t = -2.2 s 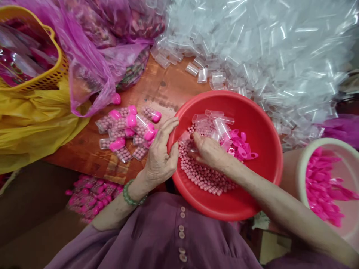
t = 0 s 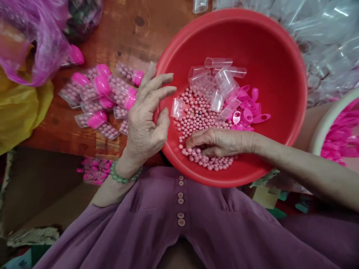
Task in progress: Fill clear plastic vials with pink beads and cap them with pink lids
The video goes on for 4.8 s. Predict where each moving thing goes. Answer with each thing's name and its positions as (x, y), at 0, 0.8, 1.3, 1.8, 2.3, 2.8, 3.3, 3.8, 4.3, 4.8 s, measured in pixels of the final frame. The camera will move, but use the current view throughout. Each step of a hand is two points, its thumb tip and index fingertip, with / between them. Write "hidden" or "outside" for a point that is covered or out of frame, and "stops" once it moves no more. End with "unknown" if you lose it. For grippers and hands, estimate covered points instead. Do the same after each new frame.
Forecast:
clear plastic vial: (196, 146) (219, 126) (217, 122) (215, 117) (210, 122) (203, 120) (214, 107) (216, 100) (212, 103) (213, 105)
pink lid: hidden hidden hidden hidden hidden hidden hidden (249, 106) (231, 118) (233, 117)
left hand: (172, 107)/(178, 91) (231, 137)/(241, 106) (245, 138)/(224, 135) (237, 128)/(227, 123) (236, 137)/(238, 120) (232, 133)/(231, 124) (230, 117)/(235, 98) (229, 102)/(230, 95) (222, 127)/(232, 91) (214, 131)/(239, 91)
right hand: (201, 151)/(183, 155) (226, 142)/(210, 133) (229, 138)/(228, 129) (222, 133)/(231, 124) (215, 173)/(241, 90) unknown

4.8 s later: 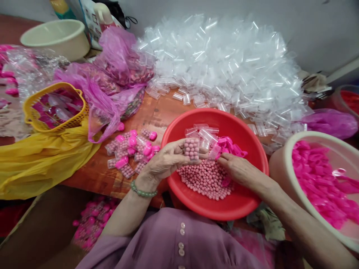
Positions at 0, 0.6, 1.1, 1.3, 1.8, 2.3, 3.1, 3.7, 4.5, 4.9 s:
clear plastic vial: (192, 149) (192, 144) (191, 143) (192, 144) (194, 148) (193, 149) (194, 148) (189, 146) (184, 147) (183, 149)
pink lid: (219, 157) (215, 146) (206, 145) (207, 144) (203, 139) (206, 144) (207, 142) (195, 137) (189, 138) (189, 140)
left hand: (194, 161)/(203, 142) (198, 152)/(201, 141) (201, 152)/(206, 139) (200, 152)/(205, 139) (200, 153)/(203, 154) (201, 153)/(201, 155) (200, 152)/(202, 154) (198, 153)/(203, 148) (193, 145)/(196, 148) (192, 145)/(196, 149)
right hand: (226, 163)/(220, 167) (221, 144)/(217, 143) (206, 141)/(204, 139) (203, 148)/(201, 140) (202, 141)/(200, 133) (208, 146)/(205, 143) (209, 144)/(206, 143) (194, 136)/(194, 133) (185, 155)/(184, 129) (183, 155)/(183, 133)

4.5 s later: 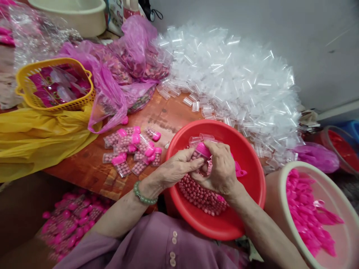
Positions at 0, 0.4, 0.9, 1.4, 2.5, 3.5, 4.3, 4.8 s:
clear plastic vial: (199, 159) (199, 162) (200, 161) (196, 169) (123, 131) stops
pink lid: (203, 150) (203, 153) (202, 147) (200, 154) (136, 129) stops
clear plastic vial: hidden hidden hidden hidden (181, 162) (195, 187) (204, 174) (205, 176)
left hand: (210, 160)/(208, 162) (209, 160)/(210, 163) (205, 151)/(210, 159) (207, 151)/(206, 166) (176, 157)/(176, 139) (186, 170)/(189, 153) (207, 184)/(214, 179) (208, 182)/(212, 174)
right hand: (192, 166)/(202, 141) (191, 166)/(200, 144) (189, 166)/(202, 137) (189, 172)/(198, 147) (178, 164)/(179, 156) (192, 202)/(190, 198) (202, 182)/(198, 181) unknown

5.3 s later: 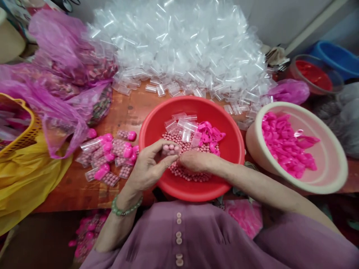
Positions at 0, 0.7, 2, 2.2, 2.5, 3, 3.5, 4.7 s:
clear plastic vial: (171, 150) (167, 146) (164, 140) (164, 140) (164, 139) (159, 137) (157, 135) (165, 140)
pink lid: hidden hidden (203, 130) (208, 134) (196, 134) (182, 142) (177, 143) (172, 130)
left hand: (179, 158)/(179, 151) (178, 152)/(179, 135) (174, 144)/(174, 142) (174, 144)/(174, 142) (174, 142)/(175, 138) (169, 139)/(169, 134) (166, 138)/(167, 132) (172, 142)/(176, 143)
right hand: (183, 165)/(180, 169) (171, 152)/(167, 138) (205, 138)/(201, 137) (204, 136)/(203, 131) (195, 138)/(193, 131) (183, 143)/(178, 134) (178, 148)/(173, 141) (174, 131)/(169, 126)

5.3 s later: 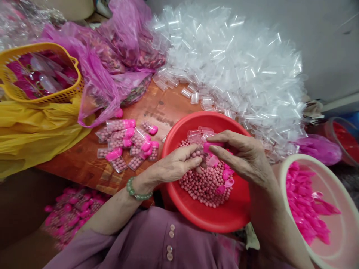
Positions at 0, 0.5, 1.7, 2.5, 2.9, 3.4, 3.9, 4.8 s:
clear plastic vial: (198, 153) (197, 152) (192, 150) (193, 156) (192, 155) (188, 157) (135, 127) (121, 128)
pink lid: (207, 147) (213, 148) (200, 145) (197, 147) (197, 145) (196, 146) (144, 122) (132, 124)
left hand: (207, 159)/(208, 162) (208, 156)/(207, 159) (206, 152)/(206, 156) (205, 155)/(204, 161) (201, 152)/(205, 156) (196, 137)/(201, 157) (150, 123)/(148, 117) (193, 161)/(195, 158)
right hand: (211, 149)/(206, 143) (216, 149)/(211, 144) (191, 161)/(199, 139) (188, 163)/(196, 137) (187, 161)/(197, 134) (184, 161)/(195, 135) (201, 156)/(201, 142) (204, 150)/(202, 149)

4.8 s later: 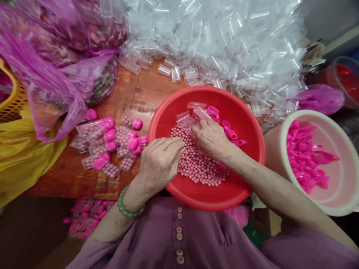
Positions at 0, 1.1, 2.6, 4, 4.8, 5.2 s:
clear plastic vial: (194, 133) (186, 139) hidden (190, 147) (185, 144) (192, 148)
left hand: (182, 150)/(185, 145) (168, 144)/(177, 132) (178, 144)/(182, 139) (199, 155)/(199, 130) (196, 148)/(196, 142) (201, 155)/(209, 147)
right hand: (197, 132)/(194, 131) (185, 135)/(183, 135) unknown

